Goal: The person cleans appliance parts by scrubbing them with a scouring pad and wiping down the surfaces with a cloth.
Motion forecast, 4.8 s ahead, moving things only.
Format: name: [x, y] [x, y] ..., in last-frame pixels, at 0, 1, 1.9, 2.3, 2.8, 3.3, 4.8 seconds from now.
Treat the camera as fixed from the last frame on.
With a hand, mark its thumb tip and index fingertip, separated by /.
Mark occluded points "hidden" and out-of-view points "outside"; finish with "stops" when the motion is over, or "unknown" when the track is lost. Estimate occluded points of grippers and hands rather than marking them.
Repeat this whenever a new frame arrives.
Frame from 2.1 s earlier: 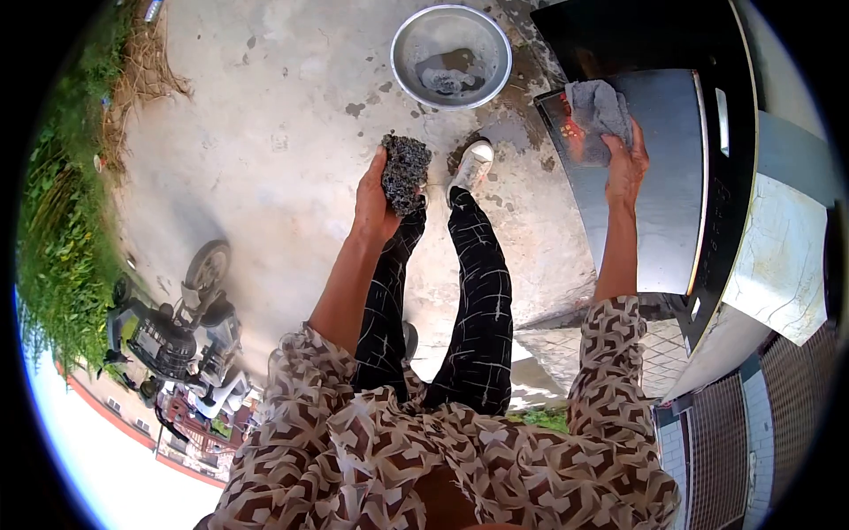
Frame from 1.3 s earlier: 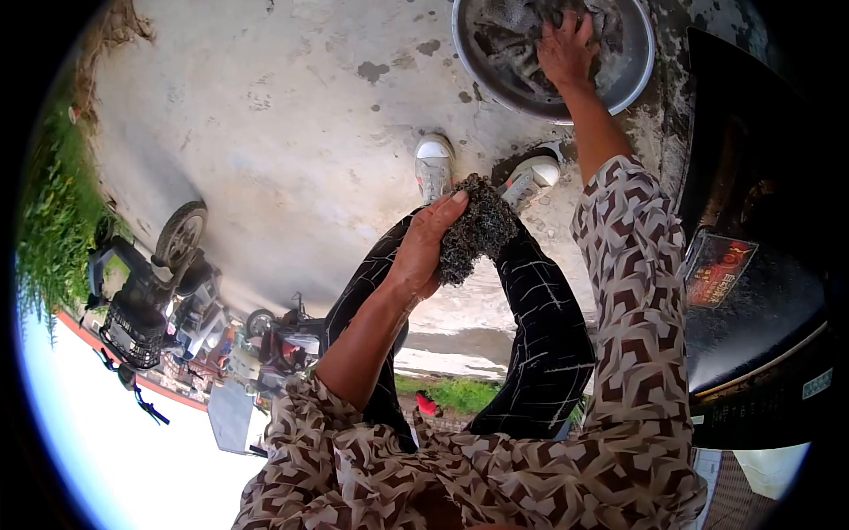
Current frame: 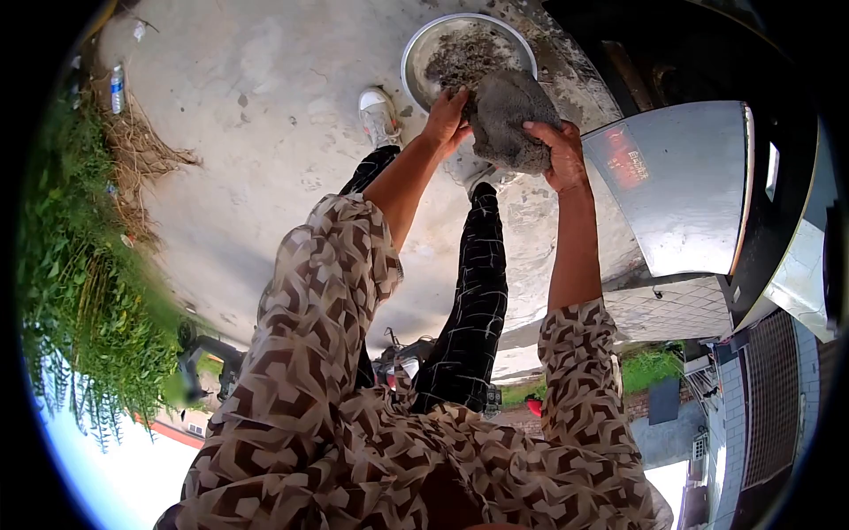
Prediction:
steel wool scouring pad: [458, 101] [487, 62] [487, 62] hidden hidden hidden hidden
gray cloth: [512, 119] [506, 108] [809, 203] [792, 134] [771, 75] [763, 77] [765, 229]
left hand: [462, 88]/[470, 91] [486, 99]/[508, 99] [812, 180]/[813, 174] unknown
right hand: [527, 123]/[520, 117] [492, 115]/[513, 99] [805, 203]/[819, 186] [792, 120]/[796, 112] unknown

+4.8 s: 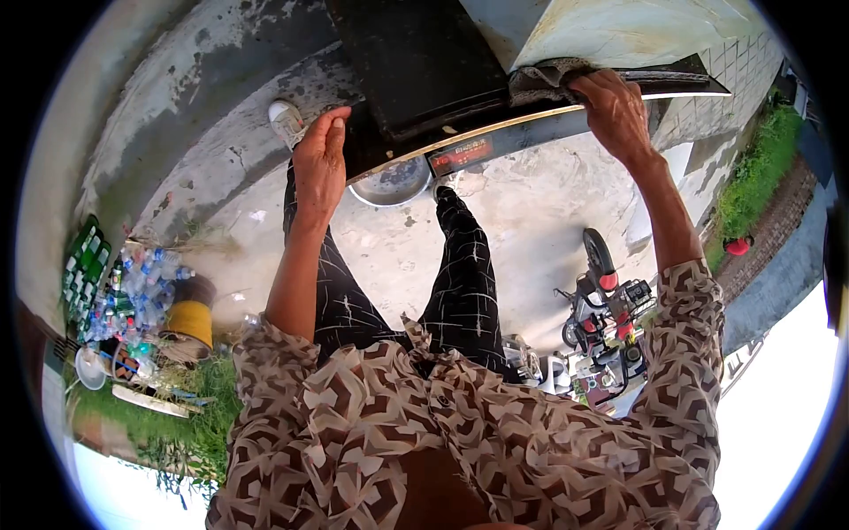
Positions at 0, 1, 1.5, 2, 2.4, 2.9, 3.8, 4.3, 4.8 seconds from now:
gray cloth: [550, 82] [674, 67] [552, 77] [681, 66] [702, 65] [638, 69] [411, 100] [362, 115] [541, 76]
left hand: [341, 119]/[347, 113] [368, 122]/[367, 113] [396, 116]/[395, 107] [380, 113]/[380, 105] [380, 112]/[381, 103] [380, 115]/[376, 107] [284, 143]/[308, 134] [308, 144]/[335, 139] [330, 147]/[341, 142]
right hand: [590, 91]/[574, 85] [680, 79]/[678, 73] [570, 110]/[563, 100] [698, 75]/[699, 70] [702, 74]/[703, 71] [616, 85]/[621, 79] [379, 163]/[385, 152] [355, 183]/[354, 176] [569, 93]/[572, 93]

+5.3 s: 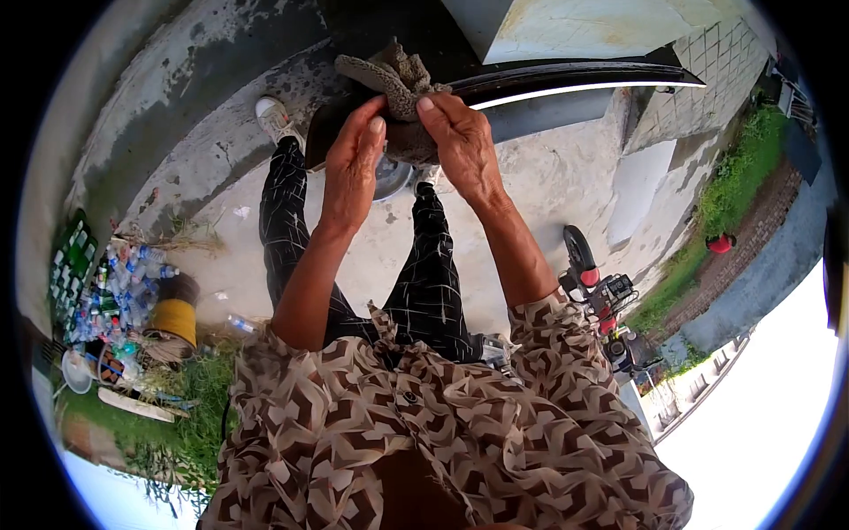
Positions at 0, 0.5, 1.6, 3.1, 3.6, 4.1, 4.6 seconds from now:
gray cloth: [398, 90] [480, 97] [645, 79] [607, 70] [687, 73] [645, 68] [668, 59]
left hand: [383, 121]/[382, 96] [491, 106]/[490, 73] [659, 94]/[647, 64] [620, 69]/[598, 58] [703, 89]/[688, 79] [648, 78]/[639, 73] [671, 47]/[667, 42]
right hand: [415, 104]/[415, 113] [540, 174]/[526, 155] [550, 258]/[547, 247] [647, 246]/[641, 239] [696, 186]/[690, 180] [719, 155]/[714, 148] [711, 148]/[705, 143]

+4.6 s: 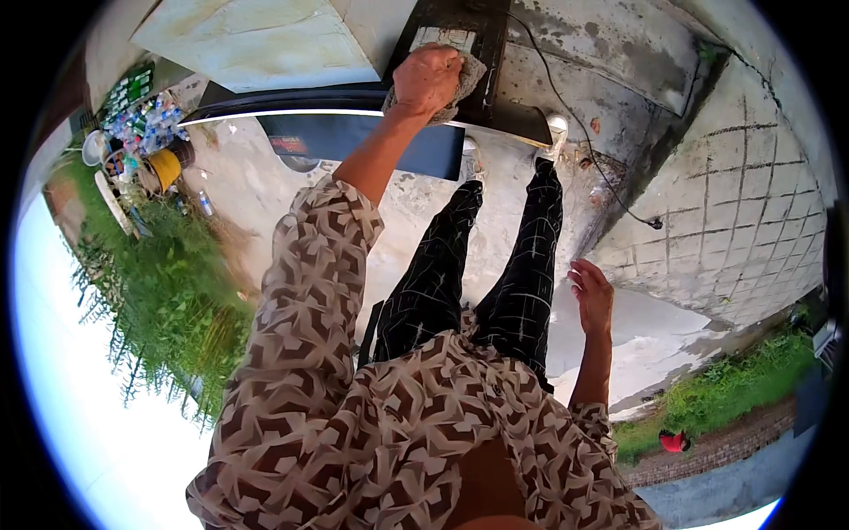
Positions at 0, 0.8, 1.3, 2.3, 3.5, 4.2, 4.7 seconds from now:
gray cloth: [448, 79] [472, 21] [425, 73] [423, 74] [493, 89] [553, 68] [449, 109]
left hand: [459, 62]/[455, 56] [500, 12]/[500, 1] [426, 79]/[426, 57] [419, 74]/[420, 55] [523, 103]/[530, 90] [551, 94]/[527, 57] [361, 113]/[371, 107]
right hand: [584, 271]/[579, 260] [628, 235]/[620, 228] [613, 238]/[606, 230] [633, 215]/[624, 208] [635, 217]/[628, 205] [557, 72]/[538, 67] [465, 122]/[446, 96]

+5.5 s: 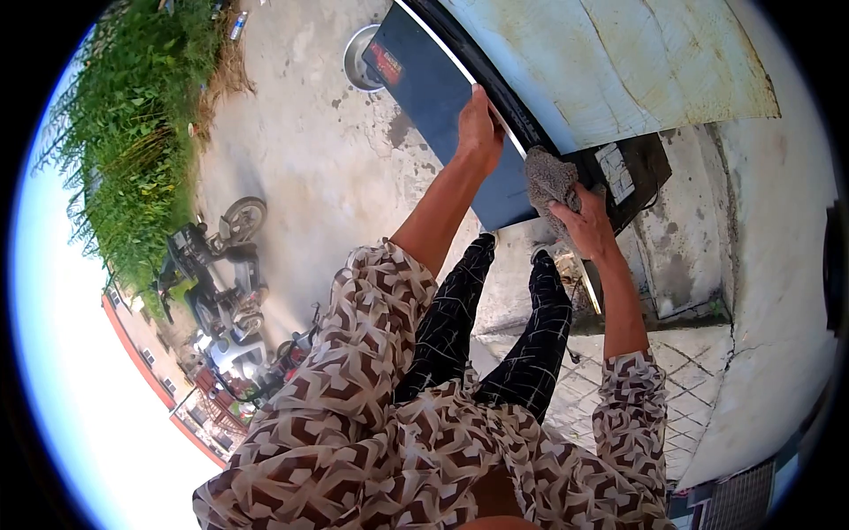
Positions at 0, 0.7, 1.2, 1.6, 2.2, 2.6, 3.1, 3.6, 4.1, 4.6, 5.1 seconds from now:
gray cloth: [552, 183] [556, 193] [604, 167] [599, 178] [627, 191] [590, 206] [614, 162] [552, 162] [535, 150] [656, 37] [540, 103]
left hand: [473, 85]/[500, 86] [479, 68]/[486, 84] [481, 83]/[464, 80] [481, 84]/[462, 84] [486, 87]/[471, 89] [482, 84]/[461, 80] [480, 83]/[459, 82] [476, 67]/[475, 82] [474, 68]/[474, 86] [491, 72]/[468, 65] [490, 75]/[477, 66]
right hand: [545, 199]/[549, 170] [555, 216]/[568, 185] [602, 154]/[618, 130] [592, 211]/[596, 179] [632, 208]/[632, 181] [601, 235]/[602, 206] [610, 175]/[621, 156] [552, 183]/[554, 164] [545, 177]/[539, 153] unknown

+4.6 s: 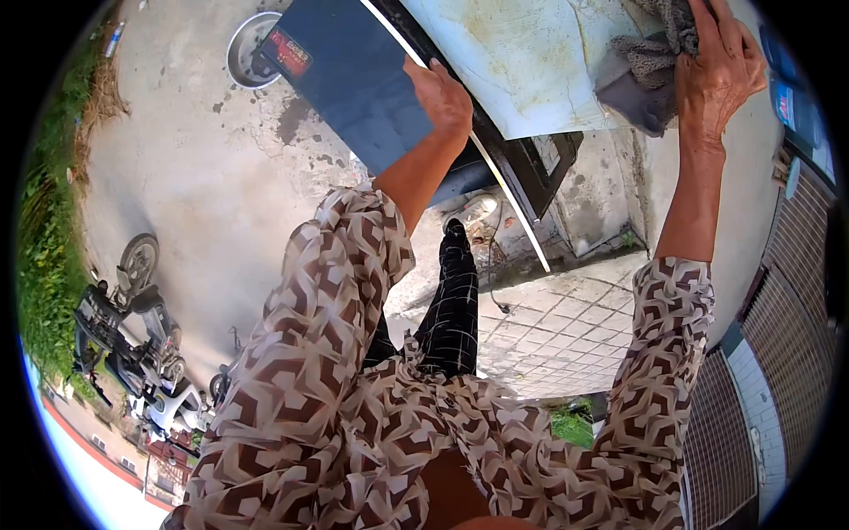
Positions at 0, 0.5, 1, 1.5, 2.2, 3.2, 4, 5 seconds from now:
gray cloth: [647, 66] [495, 93] [483, 53] [657, 80] [606, 78] [520, 88] [674, 51] outside
left hand: [437, 59]/[408, 51] [432, 62]/[415, 52] [439, 61]/[408, 46] [435, 65]/[405, 50] [436, 66]/[408, 52] [483, 51]/[510, 52] [504, 115]/[498, 61] [501, 118]/[500, 64]
right hand: [699, 28]/outside [520, 102]/[504, 84] [502, 27]/[476, 0] [665, 115]/[670, 77] [611, 105]/[610, 80] [594, 101]/[623, 82] [652, 80]/[653, 43] unknown

